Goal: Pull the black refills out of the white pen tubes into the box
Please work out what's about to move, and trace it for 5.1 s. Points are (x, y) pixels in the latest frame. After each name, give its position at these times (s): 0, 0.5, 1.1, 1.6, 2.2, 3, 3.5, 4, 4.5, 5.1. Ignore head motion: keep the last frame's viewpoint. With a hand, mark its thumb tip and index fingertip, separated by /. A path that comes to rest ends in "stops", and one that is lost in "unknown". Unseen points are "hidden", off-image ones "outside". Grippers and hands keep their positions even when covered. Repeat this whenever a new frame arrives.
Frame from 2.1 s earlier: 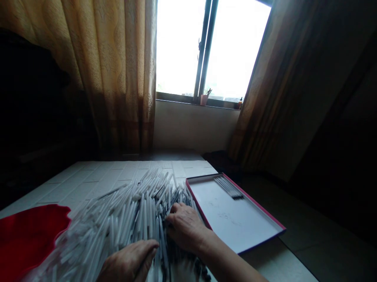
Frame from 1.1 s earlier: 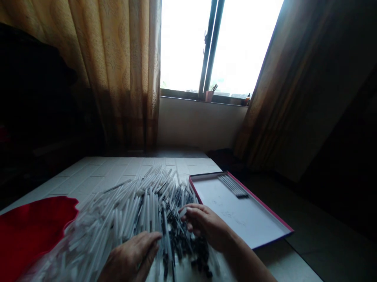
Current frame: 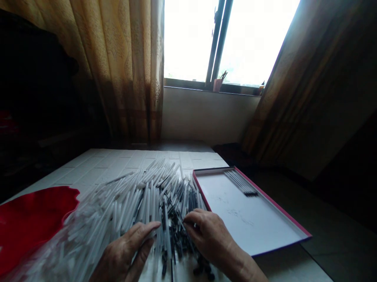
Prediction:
white translucent pen tube: (167, 233) (167, 233) (167, 233) (167, 233) (167, 233) (165, 234) (180, 211) (165, 236) (149, 236) (150, 237)
black pen refill: hidden hidden (183, 205) (182, 211) hidden hidden hidden hidden hidden (181, 214)
left hand: (153, 245)/(159, 225) (153, 246)/(155, 231) (158, 241)/(158, 238) (151, 240)/(153, 234) (151, 238)/(154, 230) (145, 249)/(158, 248) (150, 247)/(156, 248) (151, 242)/(162, 233) (146, 247)/(154, 232) (148, 245)/(156, 234)
right hand: (186, 224)/(182, 230) (187, 232)/(186, 231) (195, 210)/(192, 215) (194, 209)/(192, 215) (190, 242)/(192, 252) (167, 264)/(169, 245) (194, 219)/(192, 224) (184, 236)/(180, 240) (189, 239)/(182, 239) (197, 217)/(191, 218)

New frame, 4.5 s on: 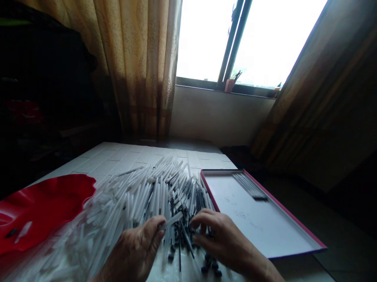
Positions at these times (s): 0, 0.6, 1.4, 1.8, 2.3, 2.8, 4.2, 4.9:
white translucent pen tube: (164, 226) (165, 227) (169, 233) (167, 229) (166, 228) (170, 230) (171, 234) (175, 240)
black pen refill: hidden (193, 209) (197, 216) hidden hidden hidden hidden hidden
small black pen end plug: (171, 256) (171, 256) (171, 256) (171, 256) (171, 254) (189, 221) (189, 229) hidden
left hand: (160, 235)/(167, 223) (162, 234)/(168, 225) (165, 240)/(170, 232) (163, 237)/(170, 228) (162, 235)/(169, 227) (164, 237)/(170, 230) (166, 238)/(175, 233) (170, 245)/(178, 240)
right hand: (198, 234)/(191, 233) (209, 213)/(202, 213) (214, 204)/(206, 207) (191, 239)/(186, 246) (174, 254)/(174, 256) (191, 226)/(186, 224) (190, 227)/(186, 232) (190, 224)/(206, 248)

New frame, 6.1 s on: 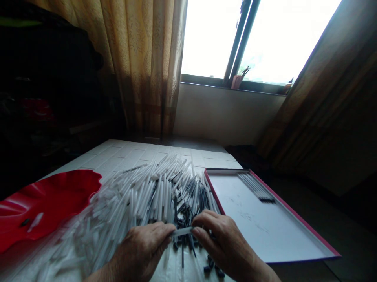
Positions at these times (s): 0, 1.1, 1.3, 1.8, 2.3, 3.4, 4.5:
white translucent pen tube: (175, 233) (175, 232) (175, 232) (174, 233) (176, 233) (171, 216) (160, 224)
clear pen cap: hidden hidden hidden hidden hidden (158, 236) (193, 209)
left hand: (169, 237)/(178, 233) (169, 237)/(178, 233) (170, 236)/(178, 233) (170, 236)/(177, 233) (171, 237)/(178, 235) (157, 208)/(162, 208) (170, 228)/(179, 222)
right hand: (194, 227)/(194, 235) (195, 227)/(194, 234) (195, 228)/(193, 231) (195, 230)/(192, 232) (193, 227)/(196, 240) (193, 229)/(196, 244) (194, 210)/(195, 211)

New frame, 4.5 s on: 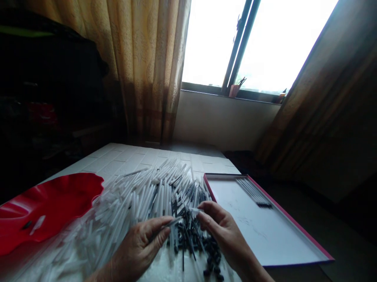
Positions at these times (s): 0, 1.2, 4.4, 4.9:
white translucent pen tube: (162, 226) (172, 237) (248, 191) (246, 189)
clear pen cap: (195, 211) (180, 234) hidden hidden
left hand: (172, 231)/(181, 225) (169, 242)/(175, 246) unknown
right hand: (196, 213)/(196, 214) (179, 229)/(182, 244) (247, 205)/(249, 199) (248, 203)/(251, 198)

